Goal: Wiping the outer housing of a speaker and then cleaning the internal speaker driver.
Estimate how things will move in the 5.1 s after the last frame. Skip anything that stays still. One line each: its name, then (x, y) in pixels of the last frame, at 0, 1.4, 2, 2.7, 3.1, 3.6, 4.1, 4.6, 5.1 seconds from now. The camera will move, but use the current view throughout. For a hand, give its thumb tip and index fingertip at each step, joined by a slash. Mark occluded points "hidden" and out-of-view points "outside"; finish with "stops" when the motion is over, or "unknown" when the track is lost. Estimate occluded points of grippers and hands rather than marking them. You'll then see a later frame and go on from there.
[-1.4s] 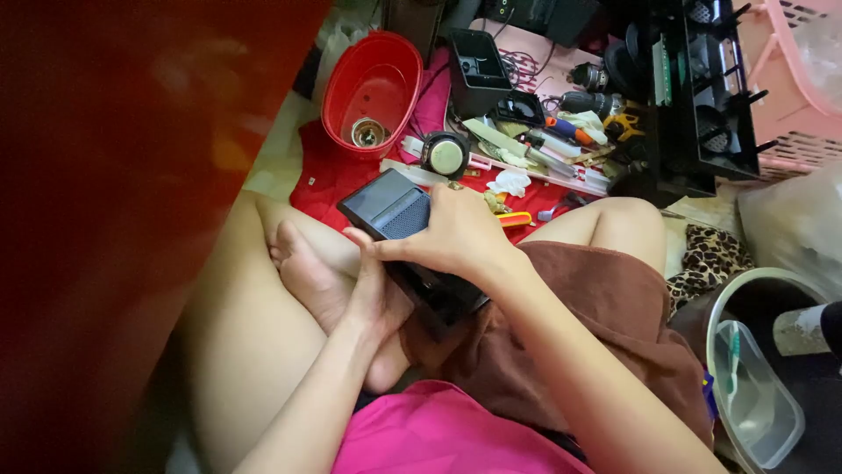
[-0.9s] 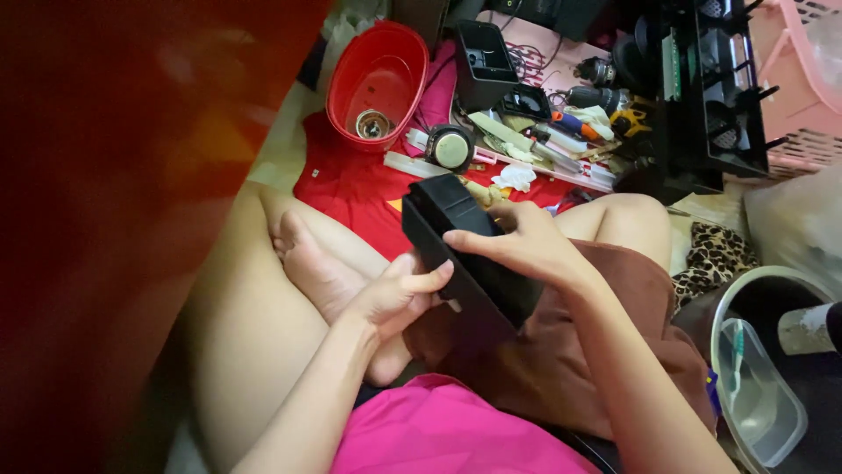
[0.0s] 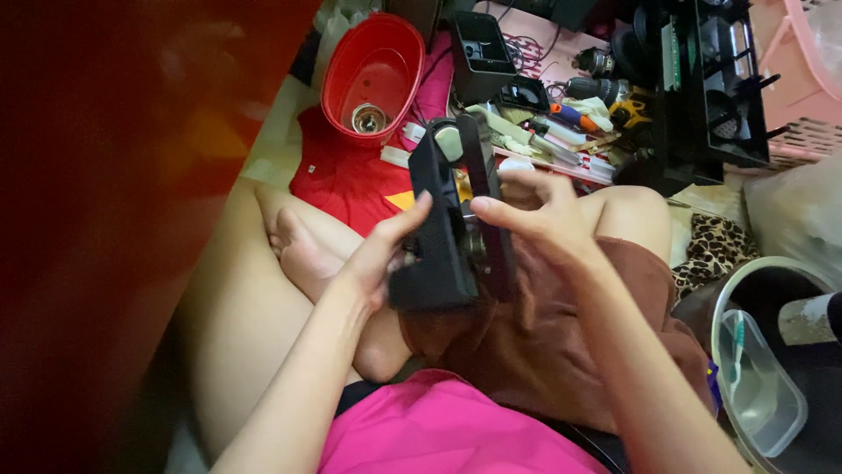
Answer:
black speaker box: (450, 221) (441, 240) (442, 239) (438, 238) (447, 238) (449, 241) (449, 226) (463, 215) (436, 252)
left hand: (442, 195)/(449, 209) (414, 224)/(444, 238) (435, 224)/(430, 218) (433, 218)/(423, 216) (448, 217)/(446, 212) (442, 223)/(442, 221) (429, 230)/(408, 208) (409, 198)/(448, 225) (388, 218)/(430, 253)
right hand: (485, 210)/(484, 182) (421, 212)/(468, 189) (434, 199)/(474, 171) (418, 203)/(454, 166) (426, 188)/(438, 182) (427, 203)/(447, 191) (435, 206)/(445, 199) (497, 173)/(483, 160) (456, 208)/(457, 208)

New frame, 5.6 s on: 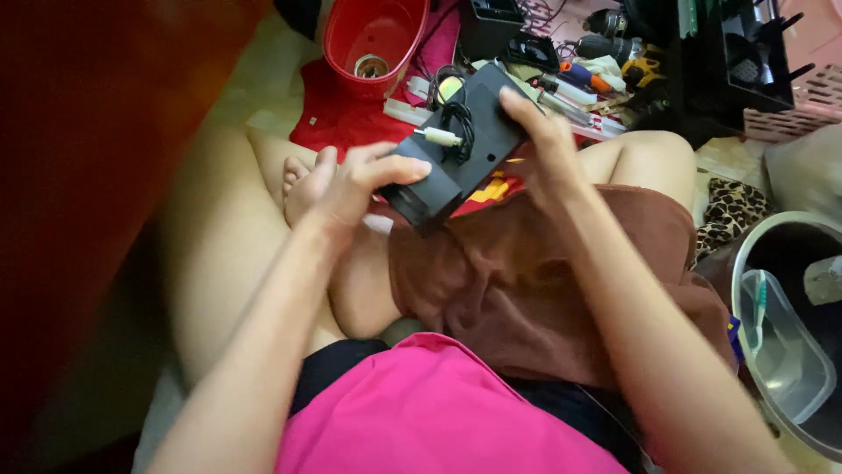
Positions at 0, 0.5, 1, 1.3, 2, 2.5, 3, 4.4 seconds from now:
black speaker box: (457, 145) (451, 186) (441, 184) (430, 180) (348, 117) (357, 141) (417, 154) (410, 175)
yellow and red screwdriver: (489, 191) (489, 191) (489, 191) (489, 191) (489, 191) (482, 168) (530, 125) hidden
left hand: (425, 171)/(421, 160) (445, 196)/(407, 158) (452, 155)/(398, 177) (432, 155)/(398, 174) (307, 84)/(309, 114) (334, 107)/(312, 137) (406, 115)/(397, 132) (398, 130)/(361, 149)
right hand: (496, 86)/(486, 111) (489, 119)/(499, 138) (485, 124)/(491, 155) (487, 119)/(485, 153) (520, 144)/(522, 142) (496, 180)/(497, 167) (526, 144)/(542, 131) (488, 137)/(506, 125)

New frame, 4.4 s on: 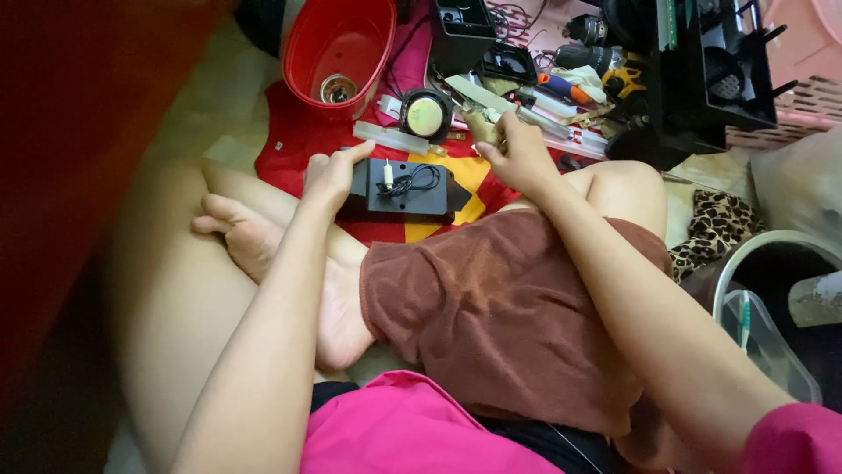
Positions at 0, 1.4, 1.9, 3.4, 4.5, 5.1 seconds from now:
black speaker box: (397, 190) (414, 166) (409, 179) (425, 146) (475, 134) (514, 112)
left hand: (382, 144)/(346, 162) (373, 127)/(374, 147) (387, 139)/(358, 158) (434, 217)/(406, 89) (468, 208)/(434, 79) (348, 124)/(381, 102)
right hand: (479, 146)/(498, 133) (451, 127)/(457, 136) (446, 150)/(461, 159) (525, 186)/(527, 204) (547, 147)/(555, 159) (530, 124)/(542, 131)

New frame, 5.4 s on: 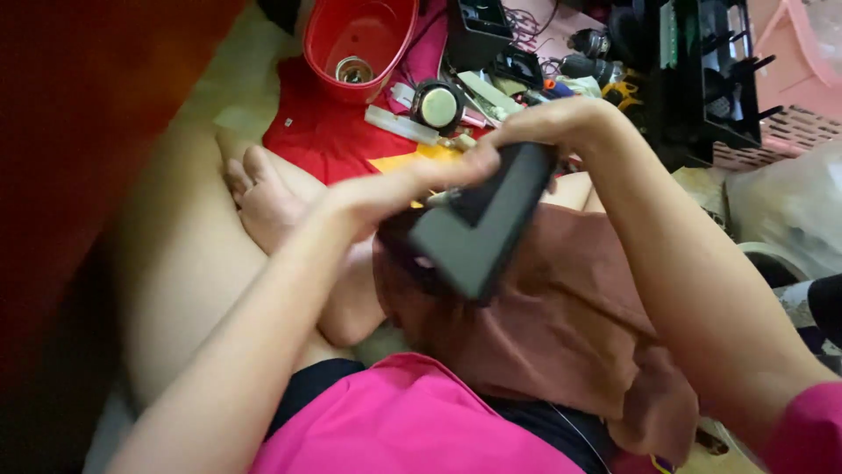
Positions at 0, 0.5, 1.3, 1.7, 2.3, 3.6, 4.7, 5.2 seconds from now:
black speaker box: (474, 221) (409, 184) (456, 176) (458, 170) (456, 171) (427, 177) (446, 161) (445, 159)
left hand: (499, 161)/(485, 173) (415, 183)/(420, 181) (409, 162)/(414, 173) (400, 166)/(404, 176) (406, 158)/(400, 175) (425, 190)/(417, 176) (395, 171)/(400, 178) (381, 163)/(391, 179)
right hand: (491, 157)/(509, 158) (432, 155)/(435, 149) (541, 141)/(503, 164) (550, 150)/(513, 165) (553, 156)/(515, 168) (465, 204)/(472, 173) (532, 151)/(496, 163) (536, 156)/(503, 167)

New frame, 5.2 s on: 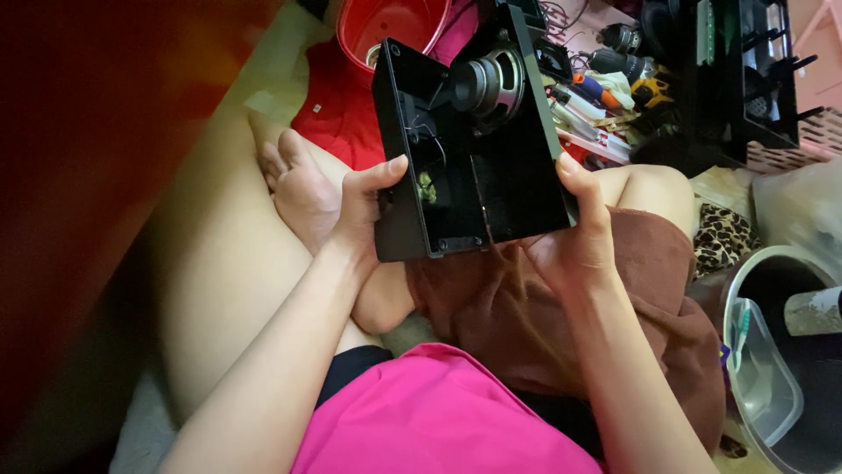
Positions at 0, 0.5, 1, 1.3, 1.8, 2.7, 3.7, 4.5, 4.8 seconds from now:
black speaker box: (468, 147) (469, 148) (470, 144) (462, 157) (445, 157) (431, 153) stops
left hand: (402, 150)/(411, 167) (405, 147)/(405, 163) (400, 149)/(407, 165) (425, 174)/(427, 173) (455, 184)/(441, 167) (440, 166)/(432, 158) (445, 149)/(419, 164) (442, 145)/(416, 159) (439, 142)/(415, 157)
right hand: (564, 147)/(527, 158) (567, 146)/(533, 163) (572, 143)/(538, 153) (537, 173)/(528, 181) (470, 190)/(490, 147) (459, 184)/(473, 148) (466, 175)/(474, 155) (467, 173)/(473, 149) (467, 168)/(472, 145)

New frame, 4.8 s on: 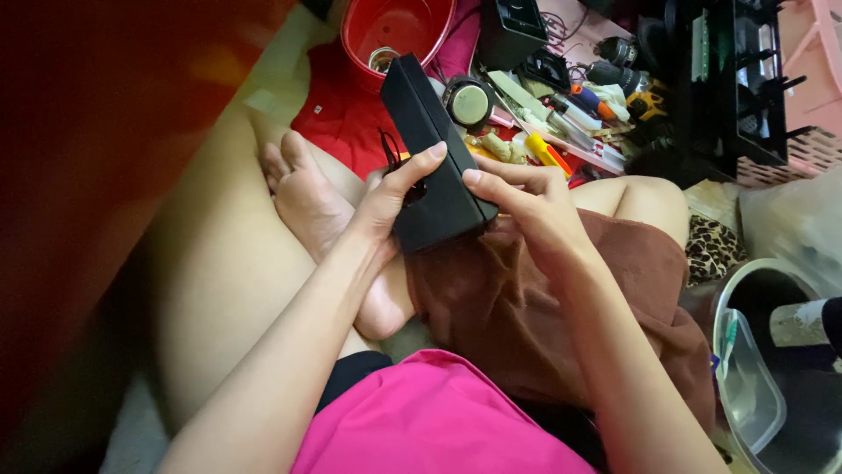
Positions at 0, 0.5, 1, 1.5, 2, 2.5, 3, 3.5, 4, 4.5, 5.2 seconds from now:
black speaker box: (434, 158) (433, 159) (438, 159) (443, 155) (440, 158) (437, 157) (438, 159) (435, 161) (432, 163) (427, 172) (426, 191)
left hand: (445, 149)/(418, 162) (454, 159)/(427, 167) (464, 162)/(436, 173) (473, 165)/(446, 172) (470, 166)/(447, 178) (465, 165)/(441, 174) (453, 172)/(430, 171) (455, 172)/(432, 170) (433, 165)/(418, 157) (439, 155)/(437, 165) (421, 147)/(430, 161)
right hand: (471, 176)/(475, 153) (462, 180)/(465, 167) (456, 177)/(453, 145) (471, 163)/(468, 133) (466, 170)/(465, 138) (470, 179)/(465, 150) (460, 185)/(454, 143) (455, 190)/(453, 142) (401, 266)/(444, 136) (499, 143)/(454, 161) (484, 107)/(484, 129)

